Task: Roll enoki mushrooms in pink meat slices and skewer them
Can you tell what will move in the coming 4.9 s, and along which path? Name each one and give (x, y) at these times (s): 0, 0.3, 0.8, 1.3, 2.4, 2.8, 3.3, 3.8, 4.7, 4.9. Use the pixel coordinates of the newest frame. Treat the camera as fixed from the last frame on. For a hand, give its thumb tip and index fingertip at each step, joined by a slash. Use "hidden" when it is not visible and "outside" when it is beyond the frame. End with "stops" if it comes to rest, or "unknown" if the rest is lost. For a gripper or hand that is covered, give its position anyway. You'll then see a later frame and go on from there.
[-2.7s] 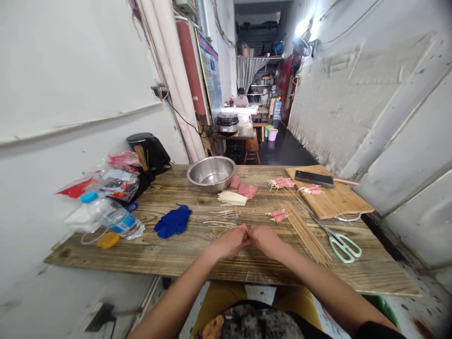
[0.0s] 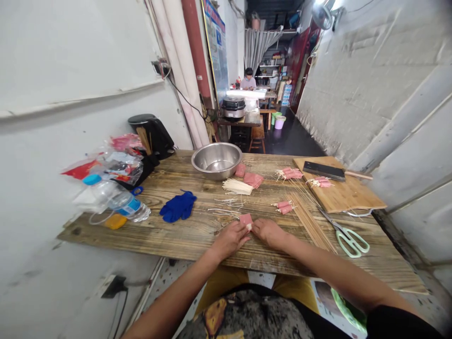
left hand: (250, 237)/(251, 232) (247, 229)/(252, 228) (245, 225)/(250, 225) (247, 226)/(251, 227) (247, 230)/(249, 228) (246, 227)/(249, 229) (247, 226)/(248, 231) (249, 229)/(251, 225) (250, 226)/(250, 228) (250, 225)/(251, 227)
right hand: (253, 233)/(253, 232) (251, 227)/(254, 231) (252, 223)/(253, 227) (253, 222)/(253, 226) (246, 227)/(252, 232) (249, 226)/(251, 231) (249, 231)/(247, 229) (246, 227)/(249, 229) stops

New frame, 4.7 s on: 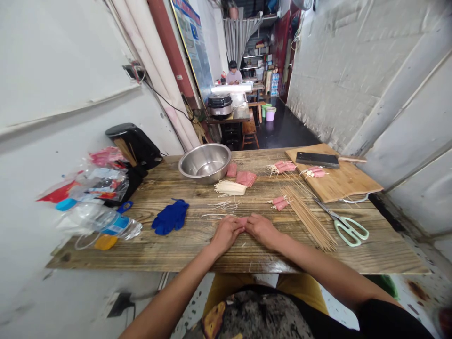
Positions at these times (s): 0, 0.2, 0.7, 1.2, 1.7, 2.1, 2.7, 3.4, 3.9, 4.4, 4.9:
left hand: (245, 229)/(247, 230) (246, 227)/(247, 228) (244, 230)/(247, 227) (244, 231)/(249, 228) (245, 225)/(246, 227) (245, 226)/(247, 223) (247, 224)/(247, 227) (245, 226)/(247, 224) (244, 222)/(246, 221) (245, 220)/(246, 222) (246, 220)/(249, 218)
right hand: (244, 229)/(246, 231) (243, 228)/(246, 229) (245, 228)/(247, 228) (246, 227)/(247, 227) (243, 226)/(248, 228) (244, 225)/(248, 226) (245, 227)/(246, 223) (243, 223)/(244, 221) (243, 222)/(246, 223) (244, 221)/(246, 221) (247, 216)/(248, 217)

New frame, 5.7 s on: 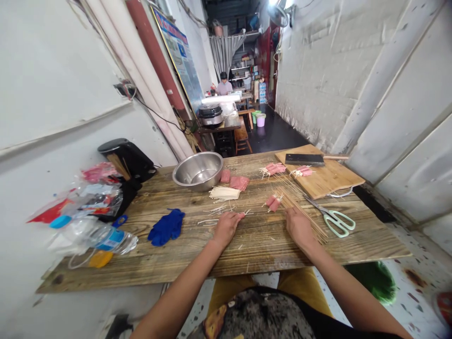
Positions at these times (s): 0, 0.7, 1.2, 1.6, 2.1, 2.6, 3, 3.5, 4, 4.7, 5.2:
skewer with meat and enoki rolls: (260, 217) (249, 232) (247, 232) (246, 231) (245, 229) (243, 226) (243, 224) (244, 223) stops
left hand: (242, 219)/(245, 216) (243, 215)/(245, 218) (244, 214)/(243, 219) (244, 214)/(242, 220) (243, 214)/(242, 220) (242, 215)/(241, 221) (241, 215)/(241, 223) (240, 217)/(243, 221) (240, 218)/(242, 220) (238, 221)/(244, 218) (245, 230)/(248, 220)

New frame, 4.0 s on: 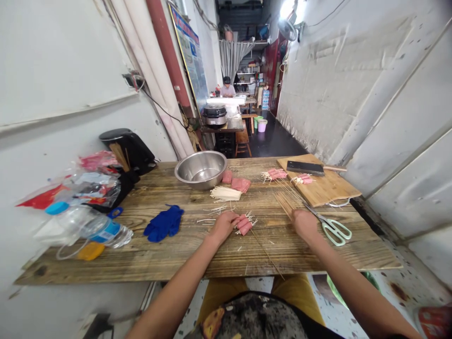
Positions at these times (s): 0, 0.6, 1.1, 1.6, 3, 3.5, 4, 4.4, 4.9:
bamboo skewer: hidden hidden (272, 245) (262, 261) (262, 257) (261, 254) (260, 251) (258, 250) (257, 247)
left hand: (240, 219)/(242, 222) (239, 222)/(244, 220) (246, 231)/(249, 222) (242, 233)/(245, 223) (245, 233)/(249, 225) (246, 233)/(250, 225) (247, 232)/(253, 225) stops

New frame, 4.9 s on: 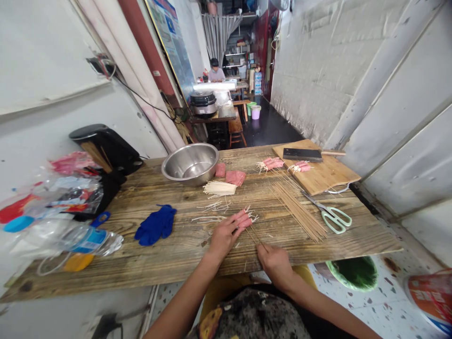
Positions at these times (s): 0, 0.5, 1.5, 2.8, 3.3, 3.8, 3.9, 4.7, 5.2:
pink meat slice with enoki filling: (241, 215) (241, 215) (240, 214) (271, 162) stops
skewer with meat and enoki rolls: (244, 221) (245, 222) (244, 220) (280, 158) stops
bamboo skewer: (256, 242) (254, 240) (251, 232) (293, 168) hidden hidden hidden hidden hidden
flat pink meat slice: hidden hidden hidden hidden (235, 177) (232, 178) (232, 178) (243, 229) (243, 229)
left hand: (245, 228)/(251, 220) (244, 227)/(251, 220) (244, 228)/(251, 221) (234, 225)/(236, 217) (233, 225)/(237, 217) (232, 225)/(238, 217) (231, 225)/(237, 216) (220, 222)/(225, 211) (222, 223)/(228, 212)
right hand: (261, 249)/(259, 253) (260, 248)/(257, 252) (254, 240)/(252, 242) (295, 171)/(291, 175) (248, 180)/(249, 183) unknown

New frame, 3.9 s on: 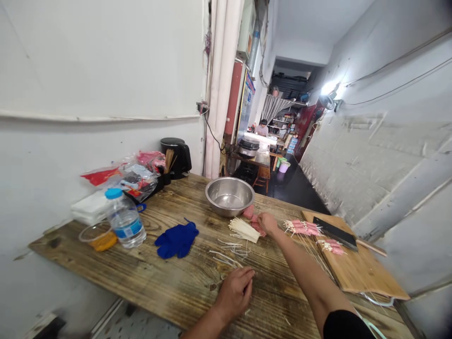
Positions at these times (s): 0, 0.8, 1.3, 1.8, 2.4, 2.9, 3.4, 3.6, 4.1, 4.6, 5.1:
flat pink meat slice: (258, 224) (257, 291) stops
small bunch of enoki mushrooms: hidden (245, 234) (244, 233) (246, 233) (243, 231) (249, 232) (256, 243) (260, 244) (261, 254) (259, 253) (257, 260)
left hand: (249, 280)/(258, 272) (238, 269)/(247, 259) (239, 271)/(249, 261) (241, 272)/(250, 264) (249, 251)/(256, 240) (245, 235)/(252, 226) (267, 247)/(261, 257) (269, 249)/(261, 259) (273, 258)/(261, 268) (264, 258)/(260, 263) (258, 262)/(261, 254)
right hand: (261, 216)/(261, 221) (257, 239)/(256, 237) (256, 235)/(255, 235) (255, 234)/(255, 234) (253, 233)/(255, 236) (257, 235)/(258, 237) (264, 242)/(264, 242) (269, 244)/(269, 245) (266, 254)/(264, 254) (260, 255)/(263, 259) (257, 257)/(256, 261)

